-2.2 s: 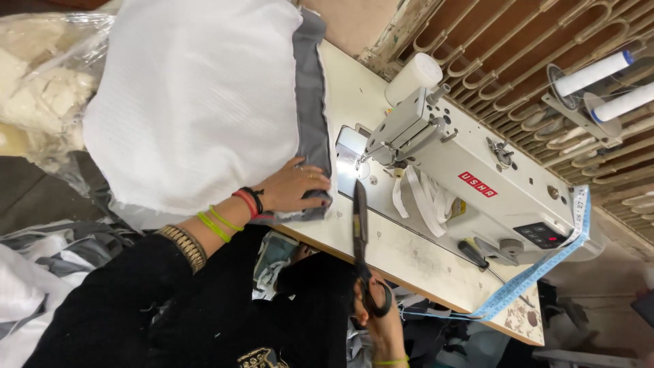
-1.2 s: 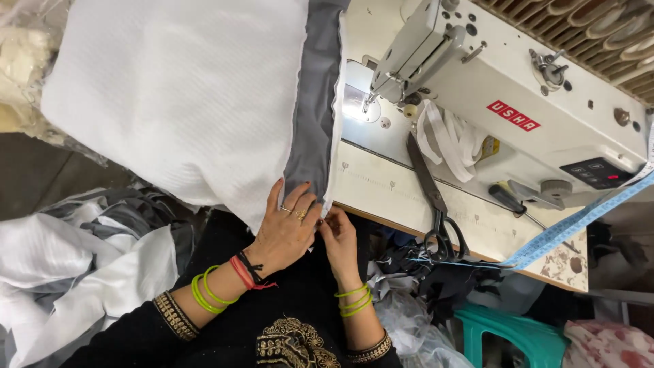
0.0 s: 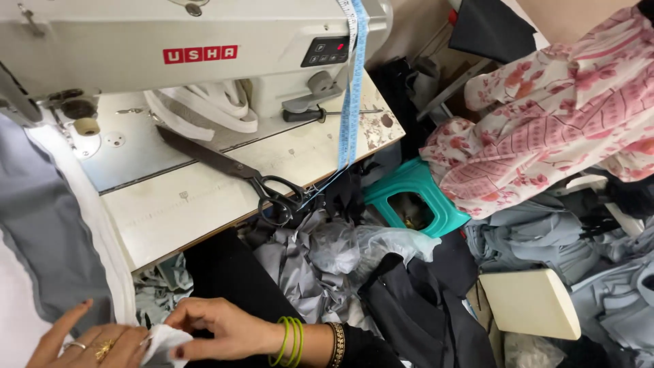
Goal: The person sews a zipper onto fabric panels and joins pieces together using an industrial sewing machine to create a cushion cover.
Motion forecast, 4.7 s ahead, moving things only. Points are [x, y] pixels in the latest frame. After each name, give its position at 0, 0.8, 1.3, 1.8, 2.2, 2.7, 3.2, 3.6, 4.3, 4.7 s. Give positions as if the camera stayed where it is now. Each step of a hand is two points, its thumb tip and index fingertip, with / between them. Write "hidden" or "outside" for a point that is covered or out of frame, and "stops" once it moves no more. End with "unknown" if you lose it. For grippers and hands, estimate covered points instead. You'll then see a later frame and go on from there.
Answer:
white and grey cushion cover with zipper: [46, 256] outside outside outside outside outside outside outside outside outside
left hand: [138, 350]/[135, 337] [60, 267]/[55, 266] [73, 262]/[67, 261] [94, 253]/[89, 256] [106, 251]/[100, 254] [108, 279]/[100, 277] [119, 312]/[113, 301] [112, 320]/[102, 314] [124, 307]/[120, 303] [128, 287]/[131, 277]
right hand: [180, 352]/[173, 341] [156, 160]/[140, 148] [165, 82]/[170, 77] [160, 80]/[156, 75] [154, 81]/[155, 73] [192, 190]/[183, 182] [152, 277]/[131, 265] [141, 298]/[134, 298] [148, 300]/[145, 302] [164, 255]/[152, 258]

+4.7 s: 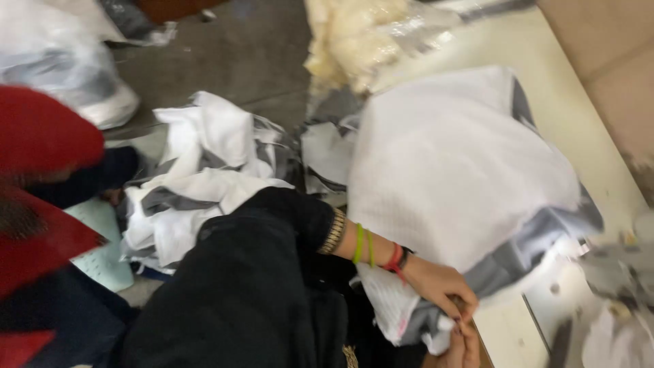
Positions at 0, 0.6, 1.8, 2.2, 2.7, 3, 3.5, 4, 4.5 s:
white and grey cushion cover with zipper: [460, 184] [455, 202] [462, 202] [459, 202] stops
small metal zipper slider: hidden hidden outside [455, 350] [446, 346] [452, 346] [450, 341] [450, 329] [440, 314]
left hand: [458, 317]/[462, 317] [448, 345]/[457, 339] [443, 343]/[448, 339] [443, 343]/[450, 344] [446, 342]/[450, 342] [445, 343]/[446, 340] [448, 337]/[449, 335] [448, 326]/[453, 324] [439, 314]/[448, 316]
right hand: [457, 326]/[454, 316] outside/[471, 364] outside [458, 356]/[462, 350] [451, 353]/[454, 350] [454, 352]/[461, 347] [451, 352]/[459, 348] [450, 349]/[467, 351] [427, 336]/[436, 338]

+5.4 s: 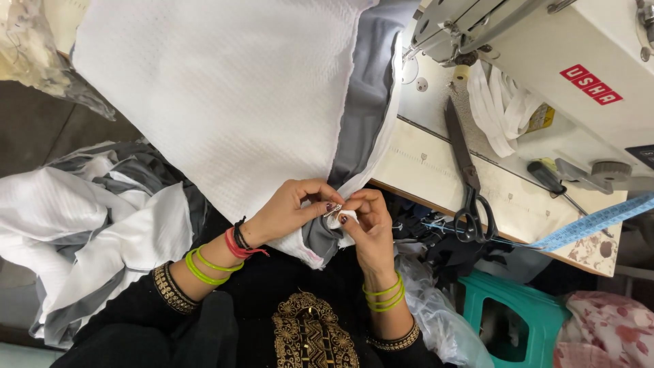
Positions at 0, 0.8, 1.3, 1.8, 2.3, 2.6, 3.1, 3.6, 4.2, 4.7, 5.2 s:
small metal zipper slider: [333, 209] [338, 215] [339, 217] [340, 219] [340, 221] [341, 219] [339, 220] [335, 216] [339, 220] [335, 219] [332, 220]
left hand: [330, 207]/[341, 204] [334, 212]/[344, 209] [332, 218]/[347, 211] [335, 215]/[344, 211] [334, 219]/[344, 214] [337, 212]/[343, 211] [334, 215]/[344, 211] [333, 216]/[343, 210] [334, 219]/[341, 212] [335, 216]/[340, 213] [334, 210]/[333, 209]
right hand: [342, 216]/[354, 199] [343, 221]/[354, 200] [344, 221]/[355, 202] [342, 220]/[354, 204] [343, 223]/[351, 209] [342, 224]/[349, 208] [343, 221]/[351, 207] [344, 216]/[356, 213] [343, 221]/[355, 215] [339, 219]/[351, 213] [335, 221]/[348, 202]

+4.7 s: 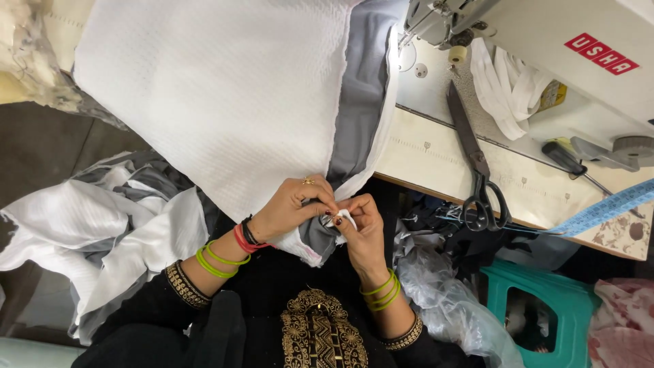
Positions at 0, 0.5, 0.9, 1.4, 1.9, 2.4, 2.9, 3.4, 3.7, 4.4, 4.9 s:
white and grey cushion cover with zipper: [243, 87] [246, 89] [246, 85] [248, 85] [246, 88] [245, 87] [246, 85] [284, 83] [316, 131] stops
left hand: [331, 214]/[336, 211] [330, 208]/[330, 206] [327, 215]/[328, 211] [332, 204]/[330, 204] [338, 200]/[334, 199] [327, 202]/[326, 195] [322, 199]/[322, 198] [318, 219]/[321, 213] [293, 217]/[298, 214] [277, 212]/[284, 208] [281, 219]/[288, 216]
right hand: [336, 217]/[349, 209] [333, 218]/[345, 199] [329, 220]/[345, 196] [329, 216]/[332, 210] [335, 212]/[334, 206] [338, 216]/[344, 201] [332, 214]/[337, 197] [333, 221]/[343, 212] [331, 233]/[341, 222] [322, 236]/[331, 227] [324, 239]/[333, 225]

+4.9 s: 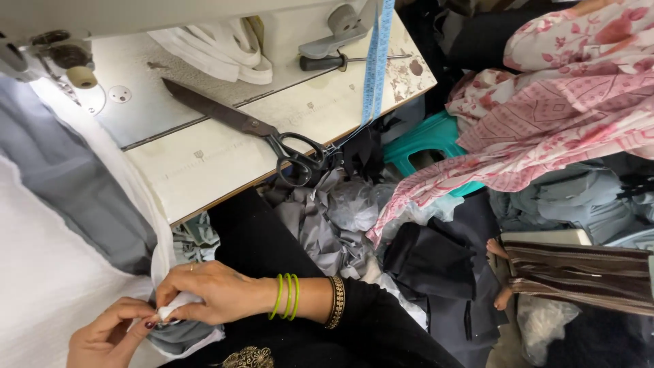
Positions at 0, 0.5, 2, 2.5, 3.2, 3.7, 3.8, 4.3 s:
white and grey cushion cover with zipper: [61, 240] outside outside outside outside outside outside outside
left hand: [150, 321]/[153, 312] [151, 302]/[152, 297] [148, 275]/[151, 271] [146, 271]/[148, 272] [139, 283]/[134, 285] [135, 294]/[138, 288] [137, 297]/[138, 291] [131, 307]/[132, 302]
right hand: [173, 318]/[167, 300] [160, 300]/[159, 289] [148, 298]/[127, 302] [150, 290]/[130, 295] [162, 283]/[140, 267] [165, 285]/[152, 269] [164, 287]/[154, 271] [155, 296]/[146, 287]

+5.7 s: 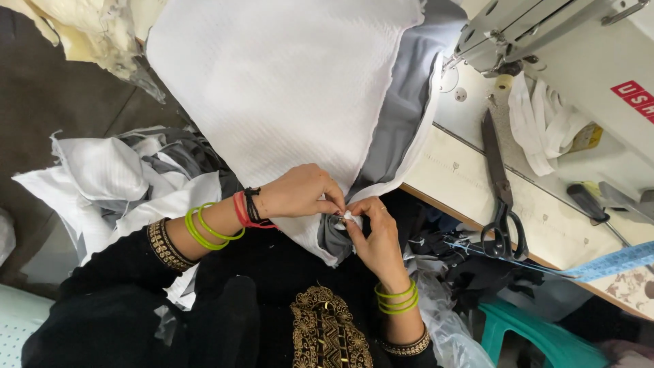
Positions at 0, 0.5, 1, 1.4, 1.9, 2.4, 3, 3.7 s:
left hand: [336, 212]/[340, 212] [335, 214]/[337, 212] [335, 205]/[333, 203] [338, 203]/[337, 201] [335, 201]/[334, 199] [341, 207]/[334, 203] [334, 180]/[331, 178] [343, 211]/[339, 208]
right hand: [347, 220]/[356, 214] [346, 221]/[355, 213] [341, 220]/[349, 212] [342, 217]/[342, 213] [347, 221]/[344, 213] [344, 221]/[343, 212] [345, 230]/[341, 223] [348, 224]/[345, 216]

